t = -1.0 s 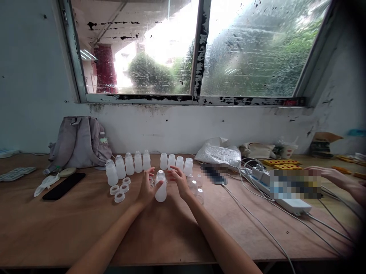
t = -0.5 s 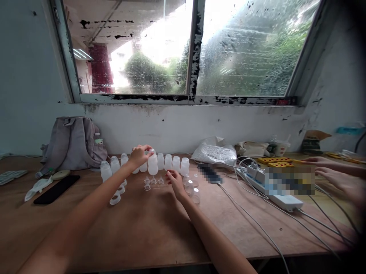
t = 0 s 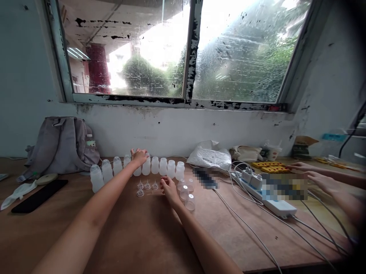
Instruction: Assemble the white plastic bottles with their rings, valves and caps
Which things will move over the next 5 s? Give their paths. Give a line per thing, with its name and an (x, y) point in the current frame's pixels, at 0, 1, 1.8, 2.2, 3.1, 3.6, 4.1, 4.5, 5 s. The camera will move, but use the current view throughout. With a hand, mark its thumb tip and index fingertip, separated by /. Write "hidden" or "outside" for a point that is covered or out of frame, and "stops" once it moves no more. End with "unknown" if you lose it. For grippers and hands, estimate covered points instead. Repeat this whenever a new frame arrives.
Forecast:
white screw ring: (104, 205) (105, 203) (128, 187) (127, 194) (144, 203) (149, 187) stops
white screw ring: (110, 196) (111, 196) (124, 188) (130, 185) stops
clear silicone valve: (163, 187) (154, 189) (153, 190) (147, 197) (145, 201) (150, 187) stops
left hand: (148, 155)/(147, 154) (113, 202)/(116, 188) (135, 187)/(134, 180) (132, 196)/(131, 194) (148, 207)/(149, 193) (148, 182)/(149, 184) (151, 188)/(153, 187) (149, 194)/(154, 187) (150, 193)/(154, 187)
right hand: (162, 180)/(161, 179) (158, 189)/(155, 185) (156, 189)/(154, 182) (148, 199)/(146, 191) (158, 191)/(153, 184) (154, 189)/(151, 185) (155, 190)/(153, 188) (156, 190)/(155, 188) (158, 189)/(156, 187)

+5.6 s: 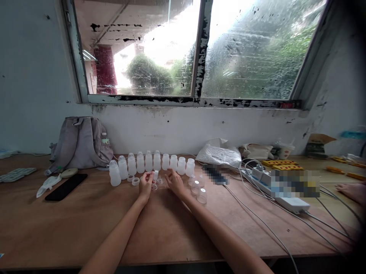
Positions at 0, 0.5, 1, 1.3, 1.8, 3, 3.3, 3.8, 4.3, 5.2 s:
white plastic bottle: (166, 161) (164, 162) (166, 183) (160, 180) (163, 179) (164, 180) (163, 181) (163, 183) (157, 186) (156, 188)
white screw ring: (154, 175) (147, 172) (150, 175) (152, 176) (156, 176) (157, 177) (155, 177) (155, 178) (152, 180) (156, 175)
clear silicone valve: (152, 175) (144, 173) (148, 175) (150, 175) (152, 174) (153, 176) (152, 176) hidden hidden hidden
left hand: (153, 173)/(154, 174) (145, 171)/(146, 173) (148, 172)/(149, 174) (151, 173)/(152, 174) (153, 173)/(153, 174) (154, 175)/(148, 170) (153, 175)/(149, 172) (155, 175)/(157, 174) (153, 173)/(152, 171) (153, 178)/(152, 180)
right hand: (167, 175)/(167, 169) (165, 163)/(165, 160) (164, 178)/(165, 171) (160, 186)/(162, 176) (165, 184)/(163, 173) (165, 186)/(164, 174) (164, 187)/(162, 175) (162, 185)/(161, 182) (155, 192)/(157, 179) (154, 193)/(159, 184)

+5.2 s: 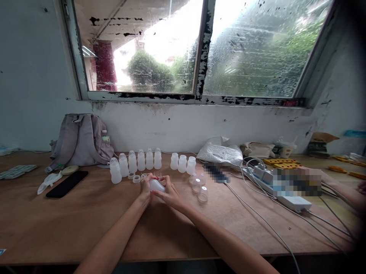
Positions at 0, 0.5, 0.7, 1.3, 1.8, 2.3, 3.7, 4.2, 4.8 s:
white plastic bottle: (157, 186) (162, 180) (157, 179) (157, 180) (167, 182) (167, 182) (166, 180) (166, 162) (165, 159)
white screw ring: (157, 172) (159, 169) (158, 169) (157, 170) (170, 177) (171, 176) (169, 174) (168, 156) (166, 155)
clear silicone valve: hidden (158, 165) (158, 164) (157, 166) (172, 172) (172, 171) hidden hidden hidden
clear plastic cap: (202, 194) (202, 194) (202, 194) (201, 192) (183, 164) (172, 173) (169, 172) (168, 153) (166, 150)
left hand: (154, 176)/(152, 178) (160, 173)/(163, 174) (157, 171)/(160, 174) (163, 176)/(160, 175) (173, 190)/(170, 181) (173, 190)/(169, 181) (171, 189)/(167, 180) (149, 175)/(147, 169) (147, 180)/(146, 178)
right hand: (155, 191)/(160, 181) (168, 174)/(163, 178) (163, 177)/(162, 183) (202, 192)/(202, 188) (182, 161)/(181, 160) (175, 169)/(173, 169) (171, 171)/(169, 170) (168, 154)/(168, 150) (166, 153)/(167, 147)

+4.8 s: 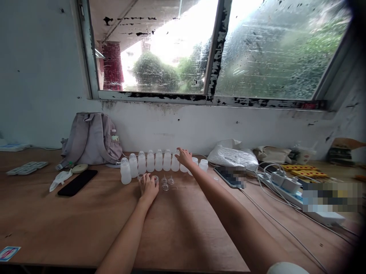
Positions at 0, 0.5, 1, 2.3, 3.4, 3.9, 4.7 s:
white plastic bottle: (184, 166) (184, 166) (184, 166) (184, 166) (184, 166) (185, 164) (176, 180)
white screw ring: (154, 179) (156, 179) (166, 189) (173, 184) (173, 182) (163, 177) (166, 177)
clear silicone valve: (165, 186) (165, 189) (167, 188) (173, 184) (170, 182) (160, 177) (163, 176)
left hand: (157, 183)/(156, 181) (161, 177)/(157, 174) (171, 190)/(167, 186) (172, 184)/(173, 182) (171, 179)/(169, 180) (161, 174)/(159, 176) (163, 175)/(163, 176)
right hand: (177, 155)/(177, 149) (168, 191)/(166, 187) (177, 188)/(170, 187) (176, 183)/(176, 183) (177, 184)/(175, 178) (184, 163)/(184, 158) (175, 190)/(176, 180)

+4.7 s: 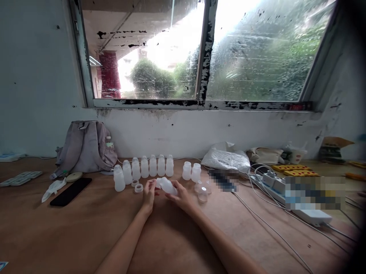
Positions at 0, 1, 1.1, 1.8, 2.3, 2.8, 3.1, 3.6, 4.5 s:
white plastic bottle: (167, 186) (170, 188) (170, 190) (173, 194) (166, 200) (169, 201) (164, 201) (164, 204) (171, 192)
white screw ring: (158, 183) (160, 184) (161, 186) (165, 186) (162, 192) (162, 191) hidden hidden (170, 183)
clear silicone valve: (156, 181) (156, 183) (157, 186) (161, 183) hidden hidden hidden hidden (171, 179)
clear plastic cap: (202, 196) (202, 196) (202, 196) (202, 196) (202, 196) (202, 196) (202, 196) (202, 196) (197, 187)
left hand: (156, 180)/(156, 181) (155, 180)/(155, 178) (159, 184)/(156, 179) (163, 187)/(164, 182) (163, 185)/(164, 187) (162, 183)/(164, 184) (164, 188)/(164, 190) (163, 189)/(163, 191) (172, 191)/(169, 183)
right hand: (167, 195)/(169, 185) (170, 195)/(168, 182) (171, 197)/(168, 183) (172, 194)/(169, 195) (164, 205)/(164, 198) (168, 194)/(163, 202) (162, 206)/(165, 196) (161, 206)/(162, 196) (194, 184)/(193, 183)

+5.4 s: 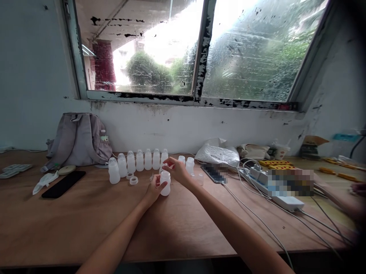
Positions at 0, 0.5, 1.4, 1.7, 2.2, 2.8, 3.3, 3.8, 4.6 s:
white plastic bottle: (165, 183) (165, 183) (165, 183) (165, 183) (171, 163) (173, 160) stops
white screw ring: (165, 175) (166, 174) (165, 174) (166, 175) (172, 158) (174, 155) stops
white screw ring: (134, 180) (134, 180) (134, 180) (134, 180) (134, 180) (137, 182) (140, 183) (148, 181) (164, 185)
clear silicone valve: hidden hidden hidden hidden (160, 179) (160, 179) (160, 179) (161, 179) (164, 185)
clear plastic cap: (166, 167) (166, 168) (166, 171) (167, 171) (172, 154) (174, 151) stops
left hand: (167, 182)/(164, 177) (166, 182)/(165, 176) (166, 182)/(165, 176) (166, 184)/(165, 177) (141, 179)/(141, 172) (146, 188)/(148, 174) (141, 187)/(142, 180) (149, 185)/(149, 184) (167, 189)/(165, 182)
right hand: (163, 166)/(163, 164) (166, 166)/(165, 165) (164, 170)/(166, 171) (165, 170)/(166, 171) (172, 153)/(172, 152) (174, 152)/(173, 148) (176, 151)/(175, 147) (163, 180)/(162, 178) (173, 181)/(171, 181)

